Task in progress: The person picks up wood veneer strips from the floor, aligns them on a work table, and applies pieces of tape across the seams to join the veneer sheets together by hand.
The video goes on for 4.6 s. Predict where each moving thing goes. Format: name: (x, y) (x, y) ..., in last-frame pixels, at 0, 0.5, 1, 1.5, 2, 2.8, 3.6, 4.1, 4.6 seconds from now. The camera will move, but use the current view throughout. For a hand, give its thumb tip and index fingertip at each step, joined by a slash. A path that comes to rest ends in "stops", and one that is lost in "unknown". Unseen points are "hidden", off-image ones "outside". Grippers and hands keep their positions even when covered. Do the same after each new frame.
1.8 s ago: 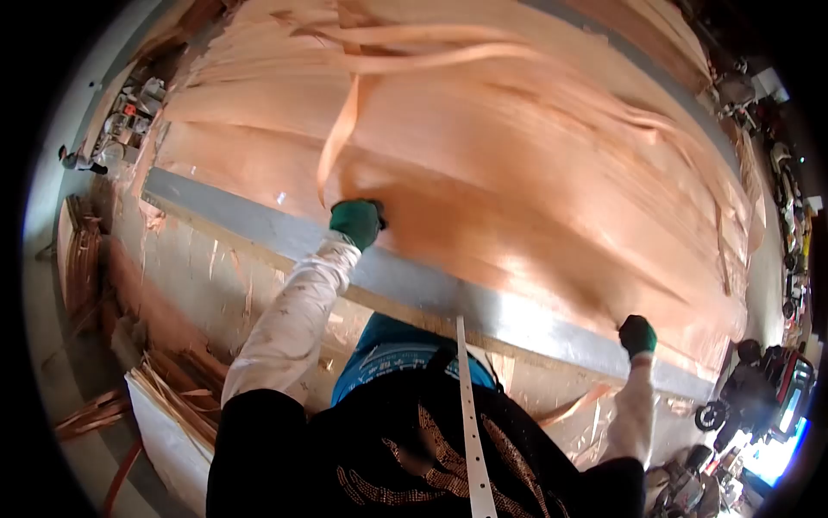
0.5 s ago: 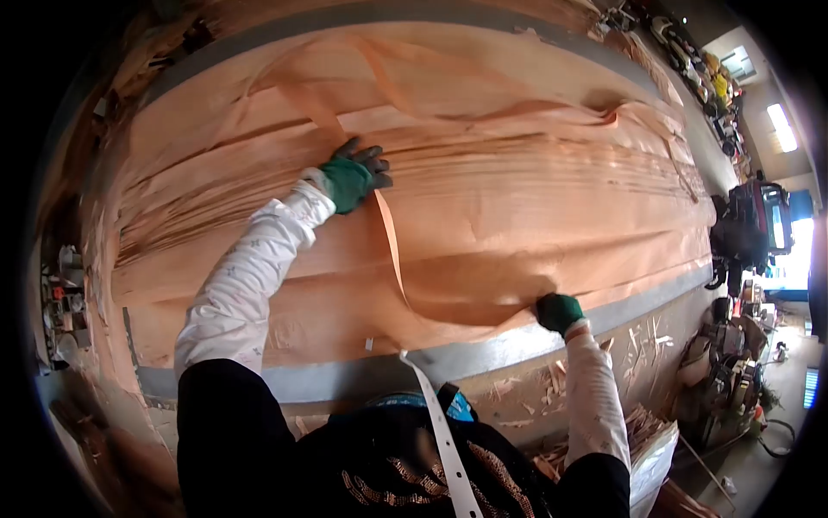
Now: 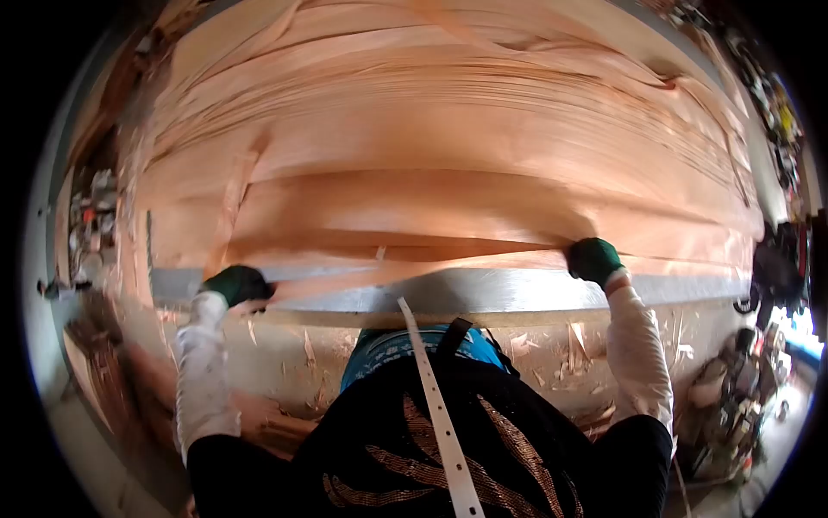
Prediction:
long narrow veneer strip: (356, 278) (358, 254) (310, 257) (241, 277) (241, 260) (451, 240) stops
white perforated tape strip: (437, 408) (437, 408) (437, 408) (437, 408) (437, 408) (298, 377) (214, 249) (219, 278) (243, 273)
left hand: (267, 290)/(256, 297) (287, 250)/(276, 247) (269, 269)/(266, 259) (158, 303)/(161, 297) (159, 253)/(153, 241) (118, 371)/(119, 362) (144, 265)/(149, 261) (152, 260)/(155, 255) (138, 294)/(143, 297)
right hand: (572, 258)/(579, 264) (574, 264)/(578, 265) (368, 253)/(377, 252) (371, 250)/(384, 257) (384, 260)/(392, 254) (225, 245)/(226, 240) (160, 258)/(154, 245) (157, 263)/(151, 255) (161, 267)/(158, 257)

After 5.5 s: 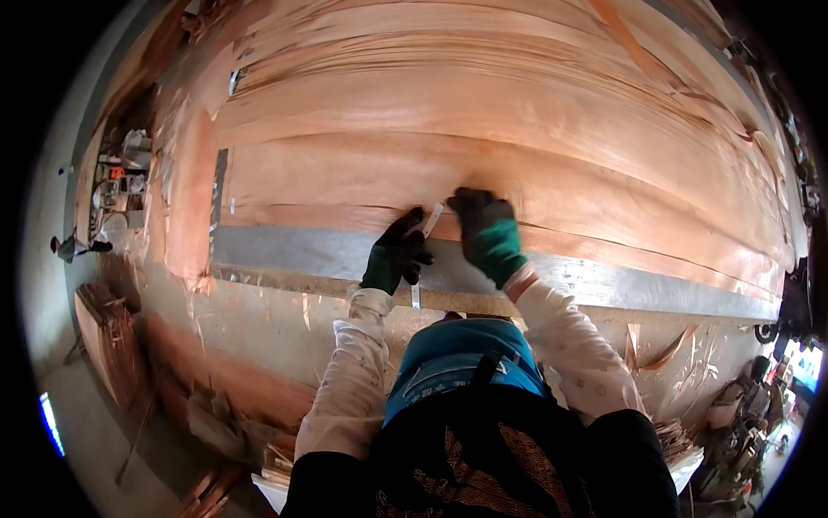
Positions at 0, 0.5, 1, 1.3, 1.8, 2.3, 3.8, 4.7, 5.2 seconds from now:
white perforated tape strip: (422, 240) (313, 270) (576, 277) (594, 248) (565, 314) (637, 363) (718, 315) (738, 273) (761, 302)
left hand: (421, 234)/(420, 214) (328, 248)/(327, 253) (633, 291)/(623, 276) (644, 267)/(636, 249) (628, 268)/(617, 274) (691, 337)/(684, 333) (752, 320)/(748, 317) (762, 287)/(760, 287) (783, 322)/(783, 314)
right hand: (458, 222)/(453, 207) (442, 238)/(441, 219) (666, 261)/(668, 255) (666, 256)/(665, 255) (631, 267)/(634, 248) (738, 285)/(741, 274) (763, 291)/(765, 287) (755, 298)/(756, 287) (789, 307)/(788, 306)

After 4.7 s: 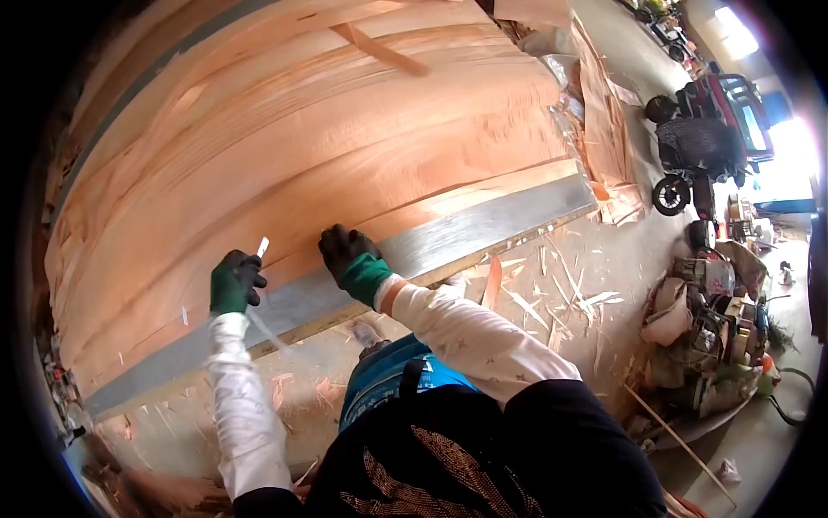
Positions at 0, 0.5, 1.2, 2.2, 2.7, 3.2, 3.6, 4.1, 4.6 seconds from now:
white perforated tape strip: (256, 265) (508, 196) (601, 147) (576, 162) (568, 174) (425, 323) (291, 380) (216, 406) (206, 374)
left hand: (262, 261)/(260, 265) (470, 239)/(462, 219) (585, 175)/(571, 148) (562, 186)/(551, 171) (554, 192)/(548, 188) (396, 340)/(398, 332) (366, 403)/(364, 393) (251, 413)/(245, 393) (157, 348)/(148, 335)
right hand: (339, 260)/(329, 241) (498, 179)/(488, 180) (597, 138)/(592, 135) (565, 153)/(567, 140) (566, 178)/(560, 162) (569, 163)/(554, 154) (372, 145)/(351, 137) (205, 198)/(202, 161) (201, 197)/(198, 176)

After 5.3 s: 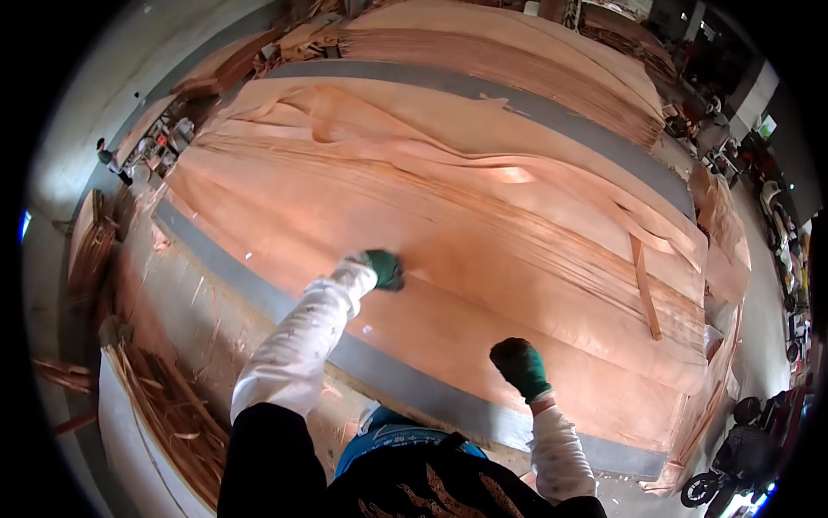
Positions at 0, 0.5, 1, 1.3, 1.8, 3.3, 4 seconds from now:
long narrow veneer strip: (433, 148) (439, 133) (447, 112) (441, 127) (440, 145) (474, 372) (574, 445)
left hand: (396, 286)/(396, 273) (445, 141)/(455, 137) (446, 118)/(451, 117) (436, 132)/(436, 131) (434, 166)/(439, 157) (283, 355)/(274, 353) (362, 343)/(363, 339)
right hand: (491, 361)/(494, 356) (494, 349)/(501, 350) (496, 345)/(504, 348) (498, 345)/(505, 348) (499, 349)/(505, 349) (611, 324)/(610, 310) (649, 448)/(651, 449)

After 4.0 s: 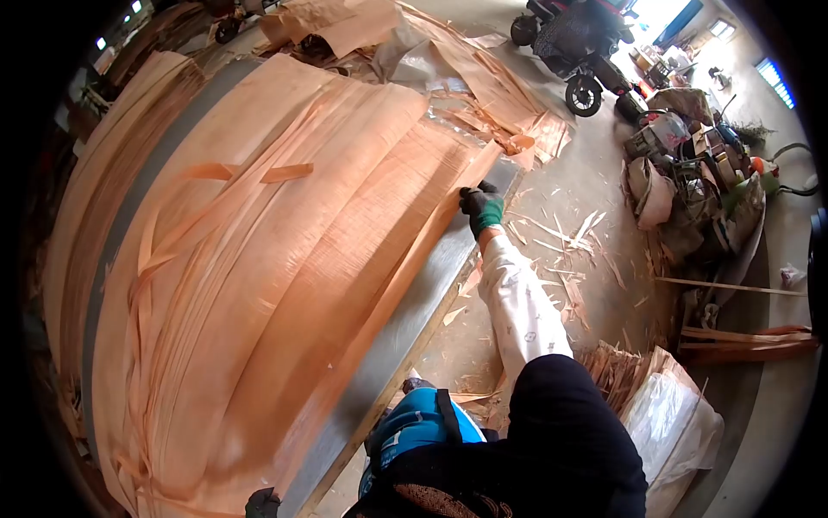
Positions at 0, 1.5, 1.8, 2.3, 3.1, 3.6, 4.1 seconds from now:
long narrow veneer strip: (323, 401) (274, 471) (273, 474) outside outside outside outside
left hand: (270, 493)/(269, 490) (263, 471)/(259, 480) (266, 469)/(262, 475) outside outside outside outside
right hand: (462, 189)/(468, 183) (457, 190)/(476, 190) (436, 196)/(448, 177) (293, 435)/(295, 431) (296, 435)/(295, 435) (293, 435)/(294, 433) outside

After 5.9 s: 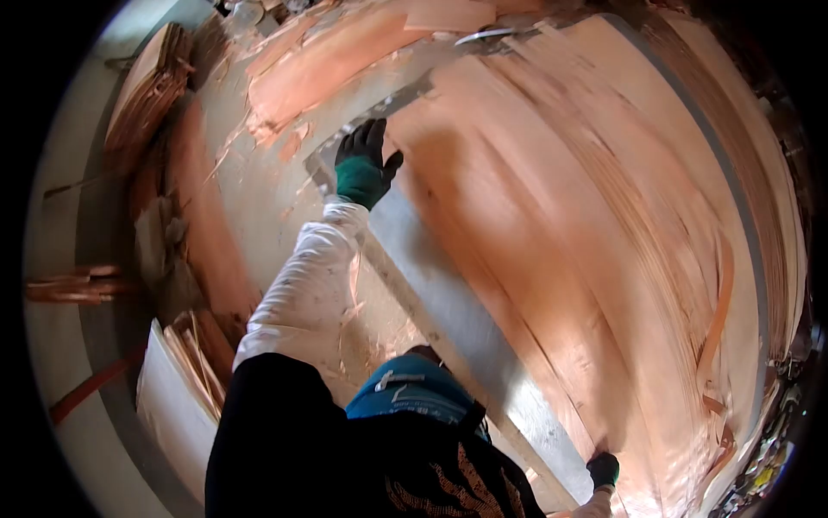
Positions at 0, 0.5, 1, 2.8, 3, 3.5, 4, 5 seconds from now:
white perforated tape strip: (400, 379) (411, 406) hidden (317, 279) (265, 204) (279, 201) (294, 175) (345, 154)
long narrow veneer strip: (517, 337) (538, 327) stops
left hand: (399, 158)/(384, 124) (390, 407)/(406, 396) (401, 379)/(392, 368) (317, 266)/(323, 267) (262, 224)/(278, 212) (260, 250)/(283, 218) (280, 164)/(310, 149) (336, 160)/(343, 164)
right hand: (593, 457)/(596, 462) (615, 452)/(616, 448) (535, 404)/(529, 398) (354, 290)/(353, 278) (320, 252)/(320, 242) (293, 171)/(291, 173) (322, 172)/(318, 161) (398, 151)/(400, 142)

